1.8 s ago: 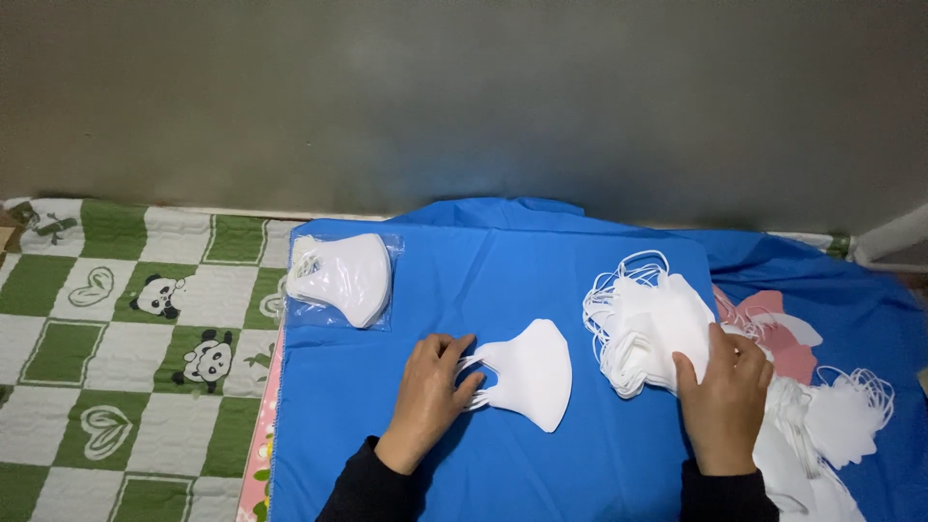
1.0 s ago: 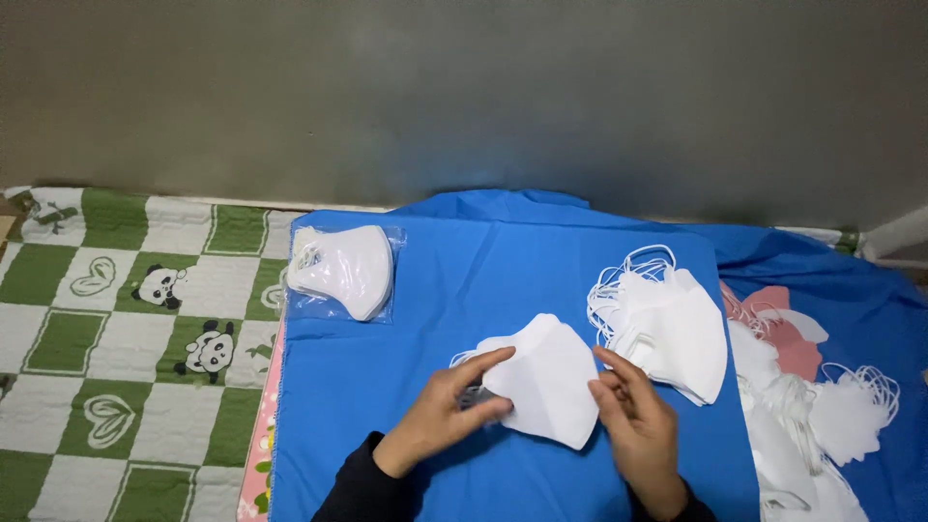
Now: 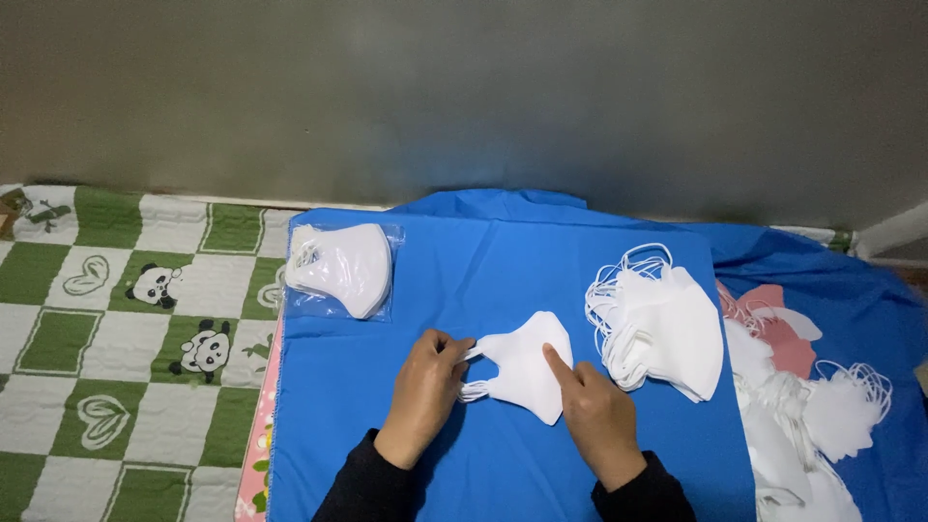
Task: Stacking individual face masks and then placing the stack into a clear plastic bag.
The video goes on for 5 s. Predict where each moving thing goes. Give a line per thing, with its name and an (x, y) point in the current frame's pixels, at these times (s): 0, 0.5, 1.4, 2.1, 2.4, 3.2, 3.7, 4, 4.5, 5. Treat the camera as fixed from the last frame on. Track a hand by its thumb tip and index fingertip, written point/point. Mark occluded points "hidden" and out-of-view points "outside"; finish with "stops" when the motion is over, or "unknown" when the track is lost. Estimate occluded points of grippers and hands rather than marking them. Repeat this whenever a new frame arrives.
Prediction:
white face mask: (679, 332) (679, 332) (682, 336) (689, 347) (666, 382) (538, 367) (538, 368) (549, 361) stops
left hand: (460, 367)/(470, 344) (468, 369)/(469, 347) (475, 374)/(471, 343) (498, 385)/(477, 333) (510, 407)/(501, 328) (471, 368)/(478, 342) (467, 375)/(470, 342) (480, 373)/(470, 340) (479, 370)/(472, 340) (489, 371)/(479, 334)
right hand: (570, 380)/(553, 344) (695, 364)/(714, 334) (715, 357)/(726, 333) (734, 377)/(744, 368) (718, 427)/(722, 413) (576, 390)/(554, 353) (572, 394)/(562, 357) (706, 358)/(730, 330) (689, 356)/(714, 323) (719, 362)/(729, 353)

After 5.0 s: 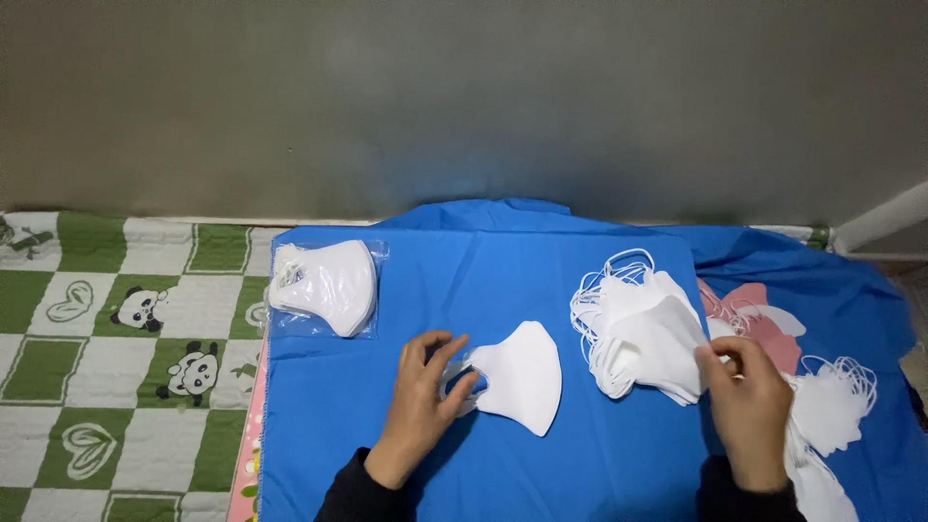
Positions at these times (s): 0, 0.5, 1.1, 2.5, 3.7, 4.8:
white face mask: (663, 339) (553, 392) (516, 373) (475, 375) stops
left hand: (478, 377)/(467, 341) (507, 435)/(499, 346) (460, 367)/(467, 346) (463, 379)/(455, 342) stops
right hand: (703, 358)/(713, 349) (602, 415)/(620, 369) (556, 390)/(554, 347) (688, 359)/(722, 325) (688, 357)/(715, 326) (690, 358)/(693, 326)

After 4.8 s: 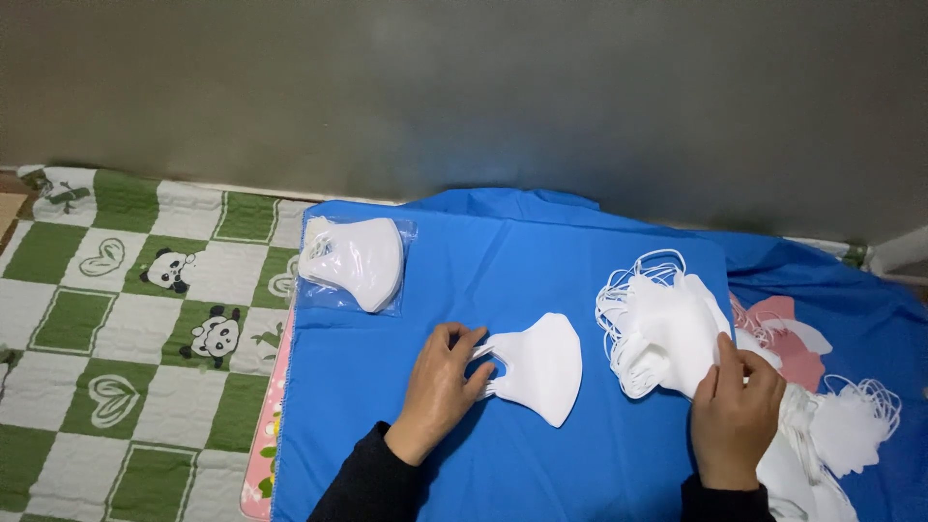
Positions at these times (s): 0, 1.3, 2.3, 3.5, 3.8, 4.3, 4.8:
white face mask: (680, 336) (684, 338) (567, 371) (544, 366) stops
left hand: (488, 371)/(481, 332) (490, 372)/(485, 333) (504, 395)/(515, 345) (476, 360)/(478, 344) (484, 365)/(477, 334) stops
right hand: (720, 369)/(725, 337) (731, 371)/(732, 345) (607, 399)/(626, 356) (578, 390)/(572, 352) (659, 382)/(663, 348) (701, 367)/(743, 339) (701, 368)/(741, 327)

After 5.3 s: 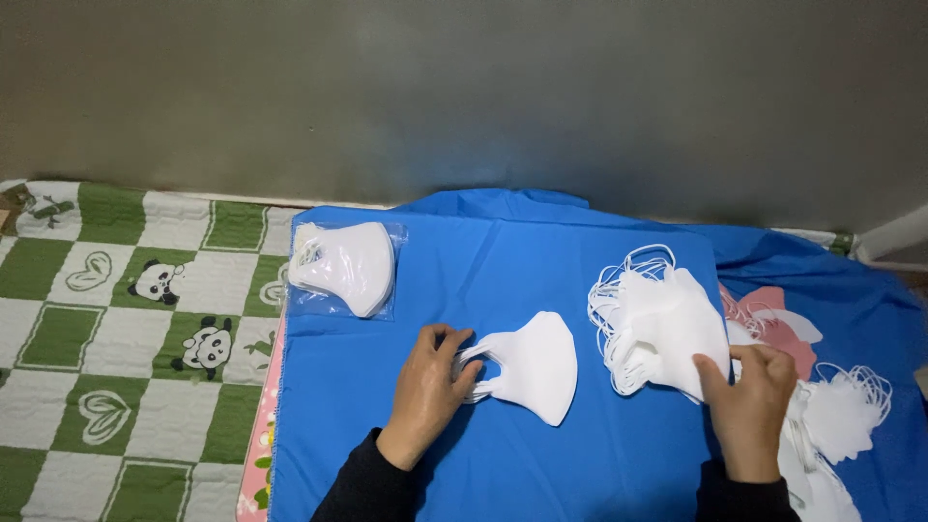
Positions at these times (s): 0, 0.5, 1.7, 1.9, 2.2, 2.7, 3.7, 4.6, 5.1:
white face mask: (684, 335) (620, 393) (532, 366) (533, 367) (536, 366) (536, 366) (536, 366) hidden hidden
white face mask: hidden (678, 331) (678, 331) (678, 331) (678, 331) (680, 334) (662, 366) (535, 368) (534, 367)
left hand: (476, 368)/(466, 333) (520, 442)/(514, 328) (466, 359)/(470, 342) (473, 367)/(470, 340) (477, 368)/(468, 335) (478, 370)/(469, 336) (508, 388)/(498, 328) (472, 366)/(478, 341) (465, 364)/(472, 344)
right hand: (698, 361)/(728, 356) (675, 426)/(677, 406) (568, 390)/(557, 350) (569, 392)/(571, 354) (698, 366)/(728, 336) (692, 359)/(729, 320) (719, 404)/(715, 380) (571, 380)/(567, 343) (575, 387)/(557, 350)

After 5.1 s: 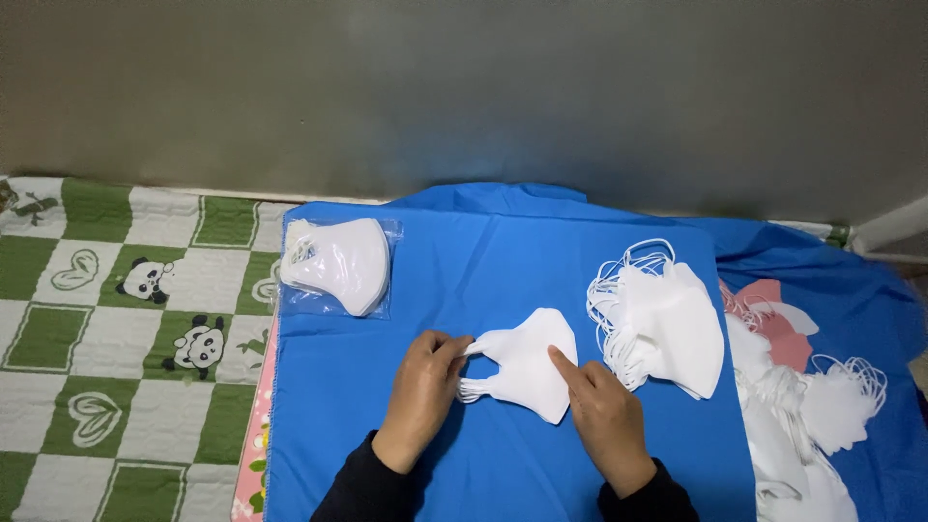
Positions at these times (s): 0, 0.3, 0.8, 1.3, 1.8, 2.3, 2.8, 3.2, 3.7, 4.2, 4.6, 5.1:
white face mask: (680, 329) (680, 329) (677, 331) (677, 332) (677, 329) (684, 356) (568, 379) (536, 367) (534, 363) stops
left hand: (462, 362)/(469, 341) (468, 366)/(467, 341) (474, 370)/(463, 337) (475, 370)/(464, 337) (474, 371)/(465, 336) (498, 373)/(484, 326) (491, 377)/(503, 357) (467, 356)/(473, 338) (460, 365)/(470, 343) (475, 368)/(463, 333) stops
right hand: (573, 383)/(555, 346) (605, 382)/(604, 349) (691, 356)/(732, 327) (694, 358)/(725, 325) (698, 355)/(726, 327) (739, 380)/(751, 373) (615, 399)/(634, 355) (570, 379)/(567, 346) (575, 383)/(552, 348) (682, 359)/(694, 331) (683, 359)/(731, 328) (708, 356)/(726, 335)

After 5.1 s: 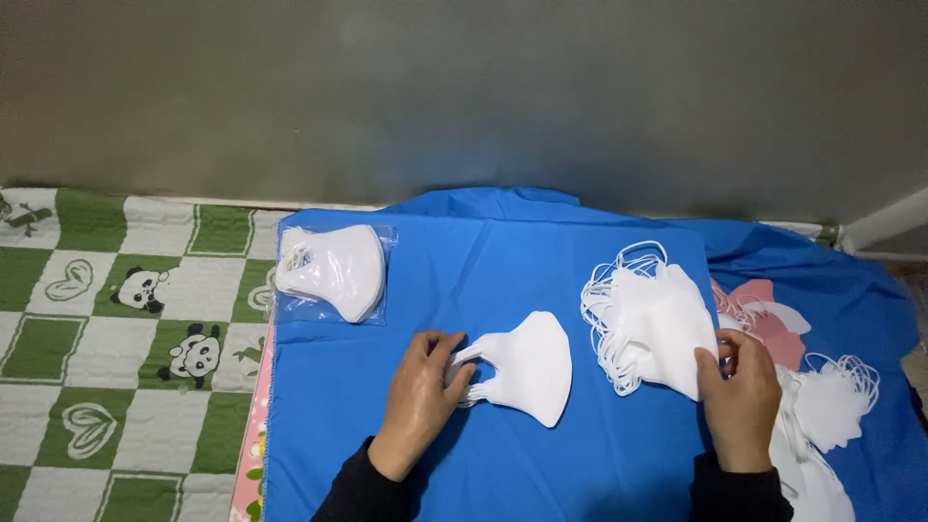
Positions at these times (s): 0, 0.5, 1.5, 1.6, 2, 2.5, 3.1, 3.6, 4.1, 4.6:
white face mask: (673, 332) (667, 330) (556, 400) (548, 382) (533, 369) stops
white face mask: hidden hidden (672, 331) (672, 331) (672, 331) (672, 331) (672, 331) (671, 333) (673, 357) (556, 382)
left hand: (471, 370)/(459, 338) (470, 371)/(459, 337) (506, 416)/(515, 376) (478, 373)/(489, 357) (467, 365)/(472, 341) (459, 365)/(466, 342) (476, 372)/(459, 338) (476, 372)/(459, 338) (495, 380)/(486, 331) (483, 374)/(489, 348)
right hand: (703, 357)/(721, 336) (698, 354)/(713, 323) (607, 413)/(612, 388) (593, 399)/(605, 360) (567, 379)/(567, 344) (572, 385)/(555, 348) (685, 361)/(723, 334) (684, 361)/(715, 332) (741, 393)/(743, 379) (599, 403)/(621, 355)

